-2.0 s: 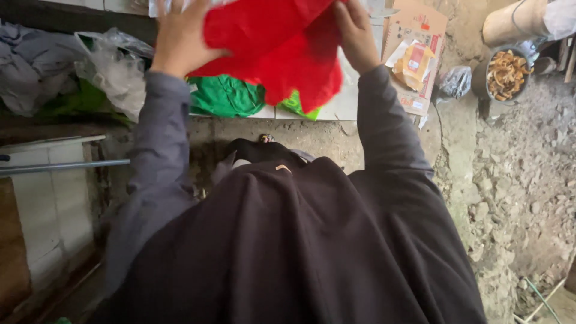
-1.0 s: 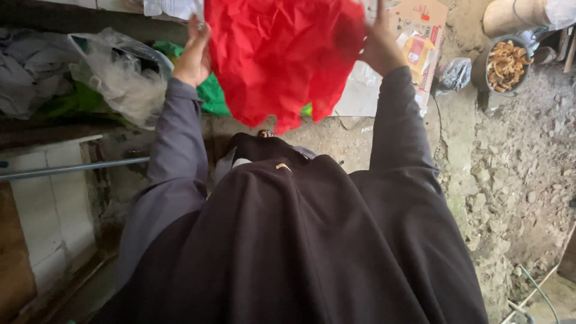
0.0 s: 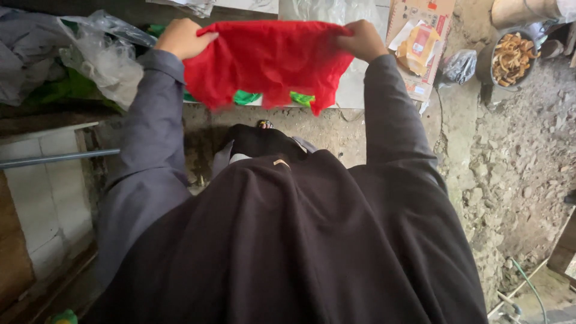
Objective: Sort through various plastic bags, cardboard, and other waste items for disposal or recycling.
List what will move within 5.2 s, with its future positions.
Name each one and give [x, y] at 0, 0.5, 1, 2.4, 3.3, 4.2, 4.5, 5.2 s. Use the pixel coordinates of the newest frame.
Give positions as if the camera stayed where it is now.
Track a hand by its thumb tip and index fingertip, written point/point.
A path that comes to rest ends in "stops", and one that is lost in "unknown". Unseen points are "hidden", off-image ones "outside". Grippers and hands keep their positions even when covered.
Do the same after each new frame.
red fabric bag: [268, 61] [298, 31] [335, 45] [330, 67] [311, 112] stops
green fabric bag: [241, 97] [241, 97] [241, 97] [263, 56] [153, 90] [140, 92] [183, 69] [323, 119]
left hand: [217, 36]/[206, 37] [284, 33]/[289, 25] [293, 38]/[302, 32] [240, 72]/[237, 64] [229, 60]/[230, 55] [160, 36]/[140, 11] [123, 9]/outside [267, 5]/outside
right hand: [334, 41]/[338, 33] [281, 69]/[277, 40] [343, 67]/[356, 53] [308, 96]/[310, 77] [271, 63]/[256, 53] [314, 25]/[312, 7] [330, 9]/[328, 5] [385, 8]/outside

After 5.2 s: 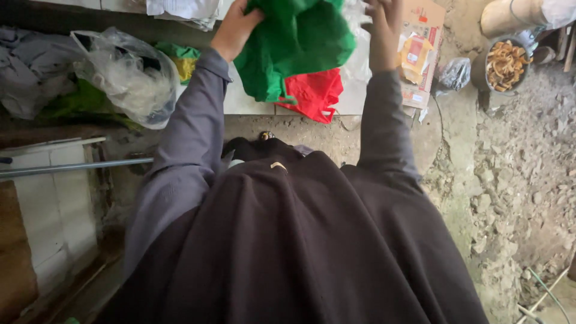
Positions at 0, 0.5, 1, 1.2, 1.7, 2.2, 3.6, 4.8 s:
green fabric bag: [292, 43] [268, 46] [259, 58] [262, 50] [258, 52] [279, 57] [276, 71] [288, 102]
left hand: [263, 18]/outside [229, 4]/outside [201, 13]/outside [208, 34]/[199, 7] [205, 12]/outside [264, 38]/[270, 39] [262, 79]/[247, 43] [296, 118]/[298, 98]
right hand: [364, 17]/outside [304, 67]/[301, 55] [336, 32]/[330, 20] [316, 63]/[319, 38] [308, 55]/[299, 40] [279, 117]/[270, 106] [296, 54]/[297, 37] [312, 111]/[299, 97]

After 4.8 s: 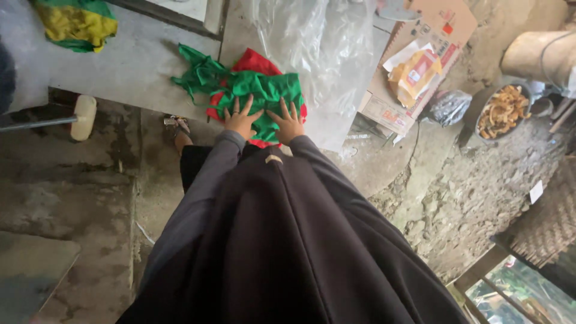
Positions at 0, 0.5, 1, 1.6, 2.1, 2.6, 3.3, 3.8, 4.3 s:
green fabric bag: [256, 97] [264, 105] [267, 91] stops
left hand: [254, 133]/[264, 108] [233, 107]/[233, 96] [125, 53]/[122, 35] outside outside outside outside outside unknown
right hand: [276, 131]/[265, 108] [287, 120]/[283, 112] [235, 43]/[233, 39] outside outside outside outside outside outside

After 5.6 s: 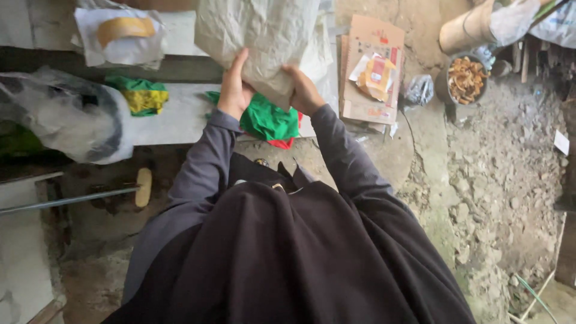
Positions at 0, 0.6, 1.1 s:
folded white woven sack: [259, 43] [334, 39] [375, 46]
left hand: [243, 51]/[248, 44] [299, 75]/[299, 67] [341, 89]/[339, 81]
right hand: [286, 64]/[274, 63] [363, 68]/[355, 70] [366, 77]/[377, 67]

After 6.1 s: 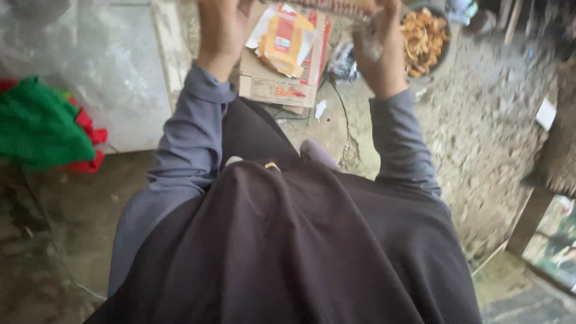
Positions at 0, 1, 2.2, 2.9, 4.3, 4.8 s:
flattened brown cardboard box: [328, 7] [283, 58] [291, 37] stops
left hand: outside/[260, 2] [267, 67]/[267, 66] [213, 28]/[217, 23] outside outside outside
right hand: [360, 30]/[380, 1] [328, 79]/[319, 62] [252, 40]/[246, 31] outside outside outside

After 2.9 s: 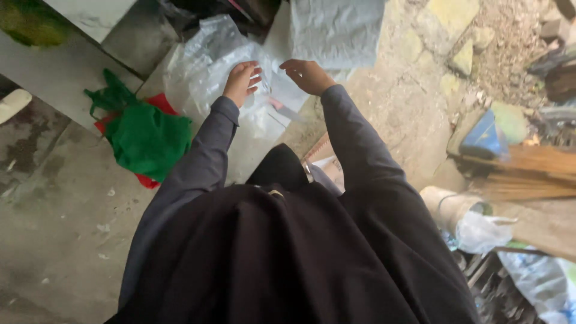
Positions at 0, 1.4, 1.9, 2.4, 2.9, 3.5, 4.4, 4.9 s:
flattened yellow printed carton: hidden outside outside outside outside outside outside [347, 85]
left hand: [252, 65]/[257, 61] outside [272, 0]/outside outside outside outside outside [312, 57]/[313, 52]
right hand: [289, 71]/[281, 65] [298, 23]/[299, 13] [296, 17]/[294, 5] outside outside outside outside [390, 93]/[395, 83]

